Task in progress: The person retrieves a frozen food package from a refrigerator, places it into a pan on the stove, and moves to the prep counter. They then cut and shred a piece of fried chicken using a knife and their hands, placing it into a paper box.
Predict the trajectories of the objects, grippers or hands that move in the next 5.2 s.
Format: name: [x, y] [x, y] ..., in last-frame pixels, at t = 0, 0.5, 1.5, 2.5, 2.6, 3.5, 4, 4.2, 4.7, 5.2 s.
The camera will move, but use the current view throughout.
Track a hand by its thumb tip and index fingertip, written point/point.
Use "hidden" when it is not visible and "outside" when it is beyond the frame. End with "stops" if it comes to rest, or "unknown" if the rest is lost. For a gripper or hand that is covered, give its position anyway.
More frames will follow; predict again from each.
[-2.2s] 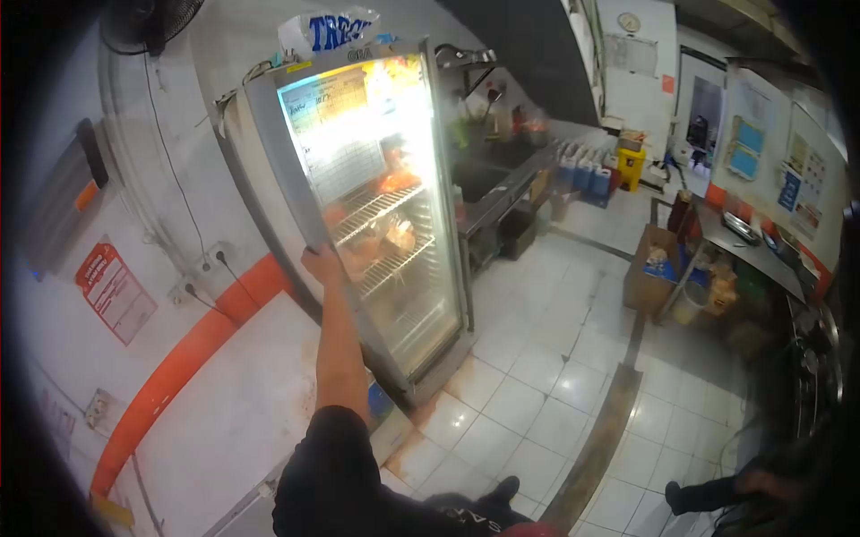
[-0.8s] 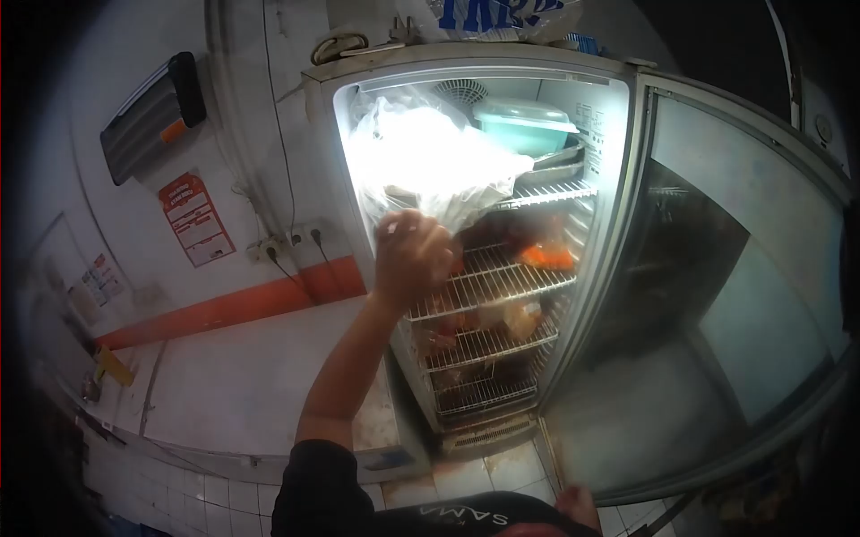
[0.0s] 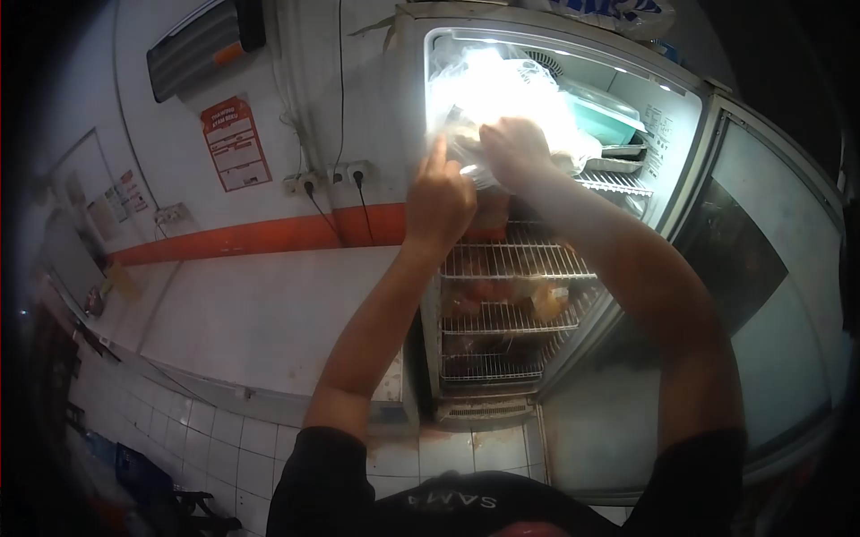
translucent white plastic bag: [504, 114] [497, 111] [507, 119] [510, 183] stops
flat frozen food package: hidden hidden [500, 115] [503, 71] [502, 70] [551, 100] [582, 134] [594, 148] [620, 174] [628, 188]
left hand: [457, 172]/[455, 160] [486, 187]/[478, 149] [504, 122]/[500, 88] [465, 71]/[448, 46] [463, 65]/[447, 43] [493, 64]/[485, 57] [526, 91]/[518, 86] [545, 108]/[534, 101] [574, 133]/[564, 125] [590, 151]/[576, 142]
right hand: [496, 149]/[495, 150] [489, 120]/[490, 118] [521, 122]/[521, 90] [551, 171]/[578, 143] [546, 172]/[581, 147] [585, 210]/[587, 195] [610, 256]/[622, 224] [621, 272]/[621, 248] [633, 288]/[632, 274] [640, 300]/[639, 284]

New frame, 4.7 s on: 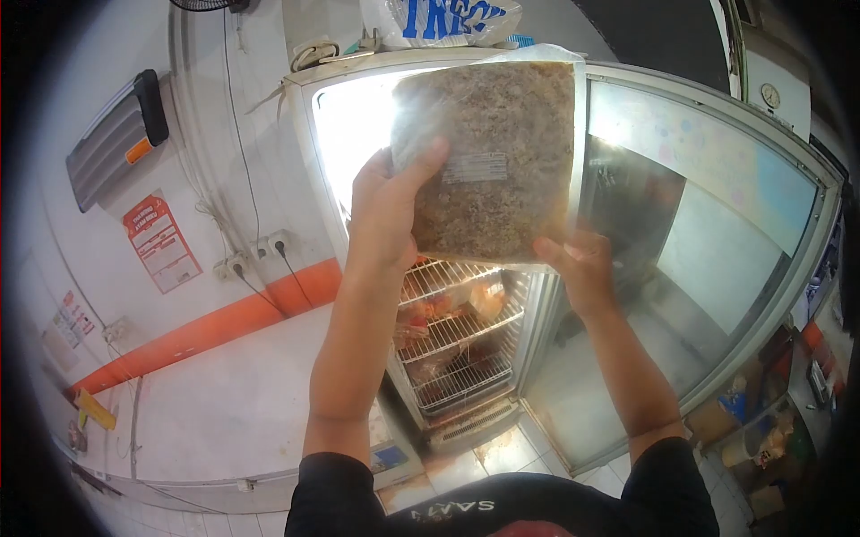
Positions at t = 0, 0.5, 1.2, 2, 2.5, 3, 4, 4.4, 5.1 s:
glass refrigerator door: [665, 262] [665, 262] [665, 262] [655, 287] hidden hidden hidden hidden hidden
flat frozen food package: [489, 161] [500, 169] [622, 349] outside hidden hidden hidden hidden hidden
left hand: [440, 143]/[435, 141] [456, 152]/[448, 150] [608, 301]/[607, 299] [636, 441]/[649, 427] outside unknown
right hand: [536, 244]/[533, 235] [547, 251]/[543, 241] [624, 391]/[636, 359] unknown

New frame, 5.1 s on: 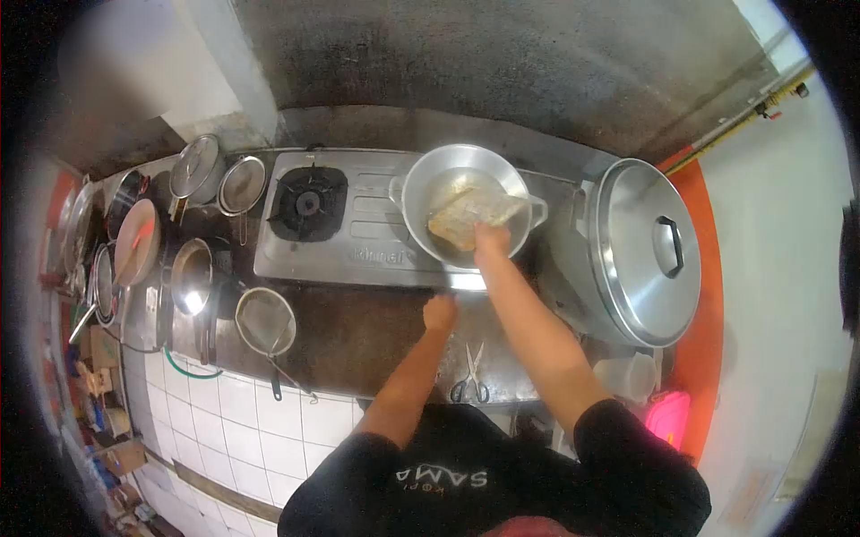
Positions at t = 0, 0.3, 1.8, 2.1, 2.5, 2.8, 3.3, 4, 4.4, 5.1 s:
left hand: [458, 297]/[447, 302] [459, 298]/[451, 304] [415, 366]/[417, 364] [369, 403]/[372, 401] [317, 429]/[318, 432] [312, 441]/[309, 439] [392, 487]/[388, 480] outside outside outside
right hand: [475, 225]/[486, 222] [474, 223]/[484, 223] [530, 314]/[539, 308] [468, 413]/[472, 410] [412, 418]/[419, 409] [475, 522]/[479, 517] outside outside outside outside

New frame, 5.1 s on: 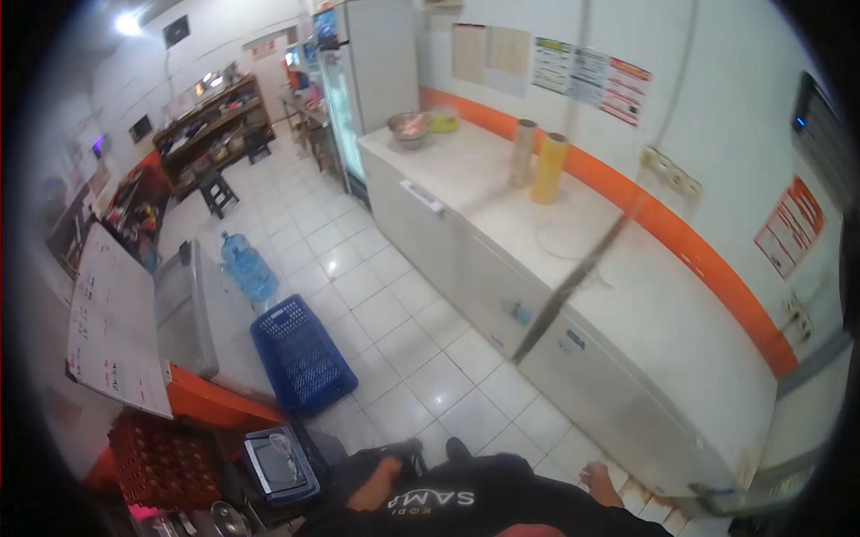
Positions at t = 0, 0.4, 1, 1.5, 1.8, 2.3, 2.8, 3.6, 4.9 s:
steel bowl with pink scoop: [408, 129] [408, 129] [408, 129] [403, 118] [391, 112] hidden hidden hidden hidden
left hand: [402, 470]/[400, 466] [384, 349]/[382, 351] [333, 339]/[334, 344] [273, 255]/[274, 258] [285, 243]/[286, 247] [268, 239]/[269, 243] [233, 190]/[235, 193] [201, 225]/[202, 227] [149, 229]/[151, 230]
right hand: [586, 466]/[585, 466] [561, 421]/[561, 417] [425, 149]/[425, 160] [417, 131]/[416, 138] [398, 123]/[401, 126] [304, 139]/[306, 143] [296, 155]/[298, 158] [225, 171]/[227, 174] [167, 198]/[169, 199]

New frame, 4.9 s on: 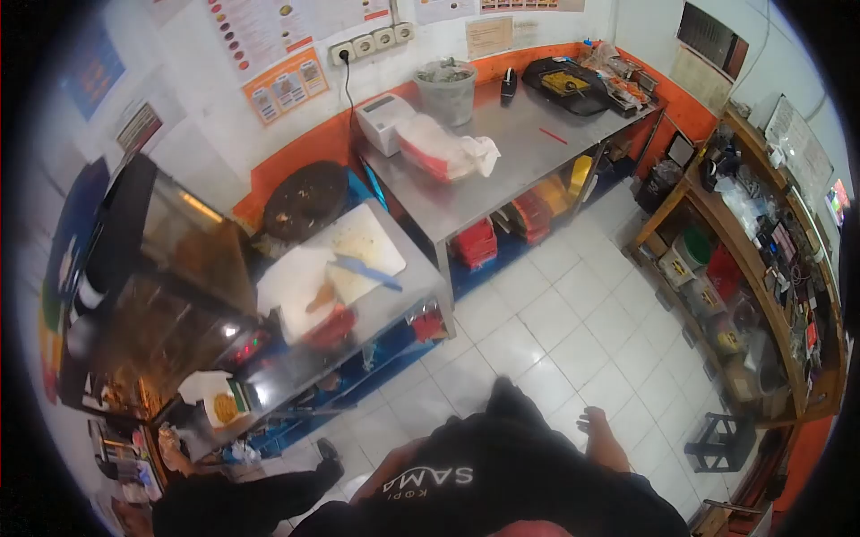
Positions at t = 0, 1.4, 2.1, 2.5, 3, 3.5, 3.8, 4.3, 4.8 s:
left hand: [429, 449]/[431, 450] [468, 231]/[468, 243] [266, 224]/[265, 231] [266, 249]/[265, 253] [267, 209]/[264, 190] [331, 251]/[326, 241] [332, 246]/[323, 234] [323, 245]/[337, 228] [340, 248]/[339, 239]
right hand: [584, 406]/[584, 406] [446, 137]/[439, 129] [527, 134]/[526, 129] [563, 192]/[565, 190] [412, 180]/[411, 172] [336, 217]/[334, 211] [341, 231]/[330, 228] [361, 255]/[349, 255] [355, 261]/[344, 261]

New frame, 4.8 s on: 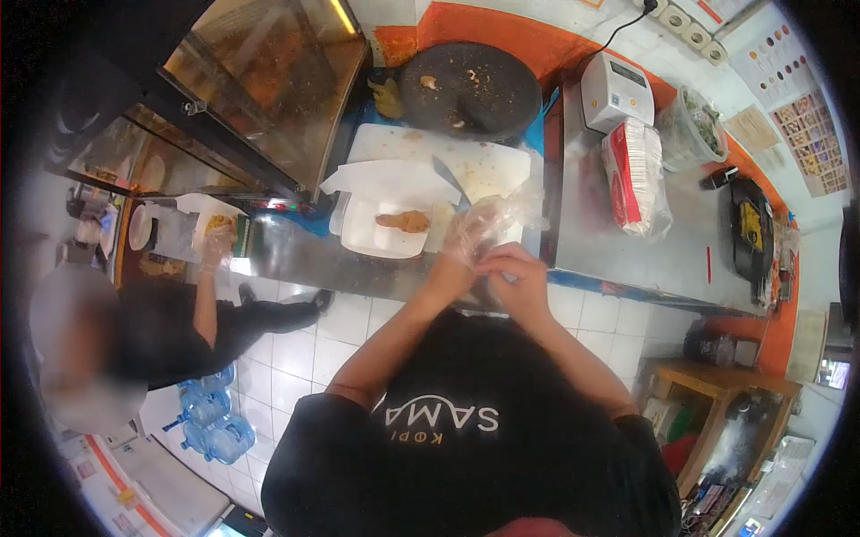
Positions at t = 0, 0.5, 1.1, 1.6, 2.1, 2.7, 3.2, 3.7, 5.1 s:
blue kitchen knife: [453, 185] [453, 185] [453, 185] [467, 207] [478, 207] [547, 235] [553, 234] [566, 246] [581, 250]
piece of fried chicken: [403, 220] [403, 220] [403, 220] [415, 221] [437, 228] [488, 211] [490, 213] [487, 213] [478, 222]
left hand: [487, 236]/[493, 216] [498, 232]/[501, 201] [451, 203]/[462, 177] [410, 226]/[412, 209] [449, 234]/[446, 217] [501, 224]/[492, 216] [510, 224]/[493, 202] [501, 228]/[482, 206] [490, 200]/[483, 201]
right hand: [492, 273]/[482, 265] [497, 277]/[488, 265] [469, 283]/[466, 278] [476, 258]/[483, 241] [496, 254]/[500, 249] [565, 279]/[562, 294] [555, 275]/[556, 289] [560, 271]/[556, 290] [567, 273]/[556, 290]

